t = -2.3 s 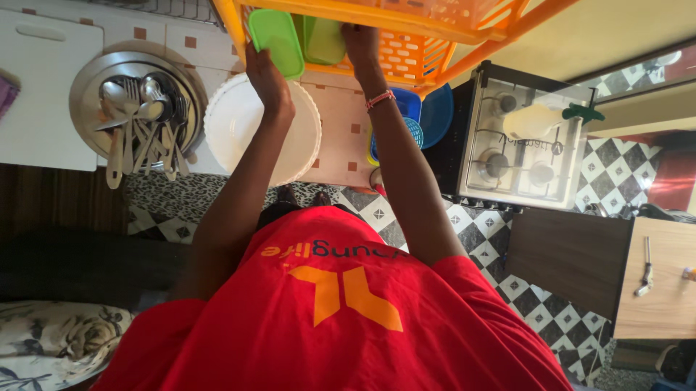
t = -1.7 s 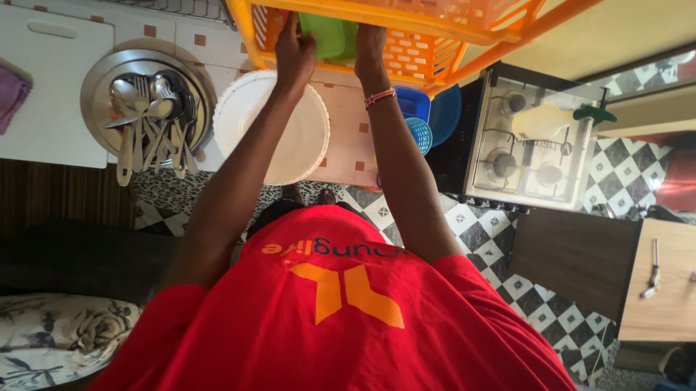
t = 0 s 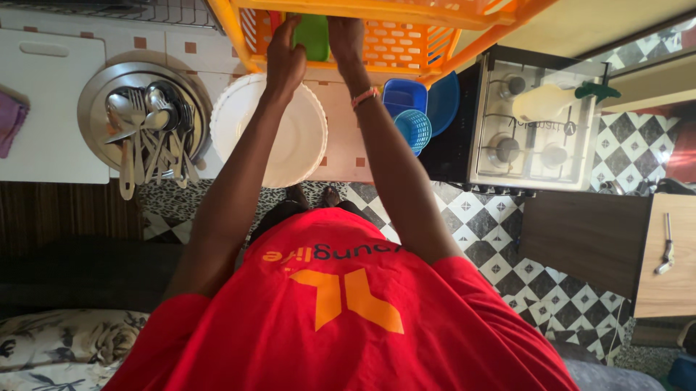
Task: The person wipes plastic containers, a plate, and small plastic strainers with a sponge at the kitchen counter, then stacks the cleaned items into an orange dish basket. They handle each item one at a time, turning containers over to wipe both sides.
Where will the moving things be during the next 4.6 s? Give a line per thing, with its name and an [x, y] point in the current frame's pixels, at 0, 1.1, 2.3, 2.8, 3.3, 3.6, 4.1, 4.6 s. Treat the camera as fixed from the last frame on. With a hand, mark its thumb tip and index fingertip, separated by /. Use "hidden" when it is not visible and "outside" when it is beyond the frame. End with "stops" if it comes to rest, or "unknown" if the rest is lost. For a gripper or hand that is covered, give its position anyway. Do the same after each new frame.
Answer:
light blue perforated cutlery holder: [411, 130] [411, 130] [191, 181] [154, 133] [187, 62] [205, 58] [211, 65] [201, 63]
left hand: [299, 45]/[299, 10] [373, 133]/[362, 115] [198, 200]/[173, 192] [157, 158]/[133, 142] [173, 85]/[162, 64] [191, 70]/[190, 50] [195, 75]/[194, 53] [233, 105]/[243, 103]
right hand: outside [429, 130]/[432, 116] [215, 200]/[198, 163] [174, 153]/[171, 103] [211, 90]/[216, 52] [216, 87]/[234, 56] [228, 93]/[250, 71] [251, 118]/[239, 100]

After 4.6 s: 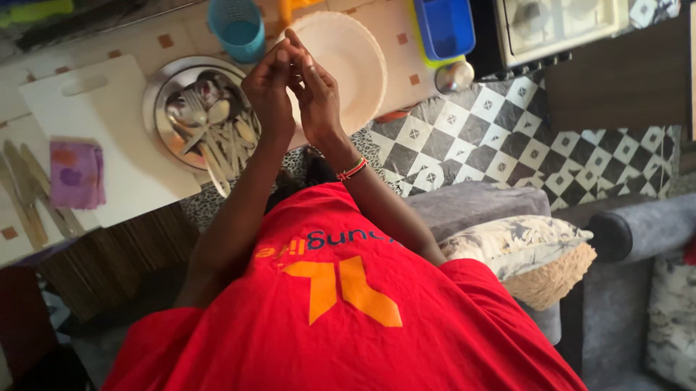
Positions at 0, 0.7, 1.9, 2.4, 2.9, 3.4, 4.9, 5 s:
dark blue divided container: [446, 22] [446, 22] [416, 1] outside outside outside outside outside
yellow plastic lid: [420, 38] [420, 38] [420, 38] [420, 38] [420, 38] [420, 38] [425, 20] [426, 17]
left hand: [285, 56]/[292, 50] [411, 51]/[406, 28] [378, 7]/outside outside outside outside [410, 38]/[396, 27] [406, 36]/[398, 20]
right hand: [310, 62]/[288, 49] [458, 40]/[459, 23] [449, 27]/[444, 12] outside outside outside [462, 16]/[455, 9] [464, 15]/[455, 8]

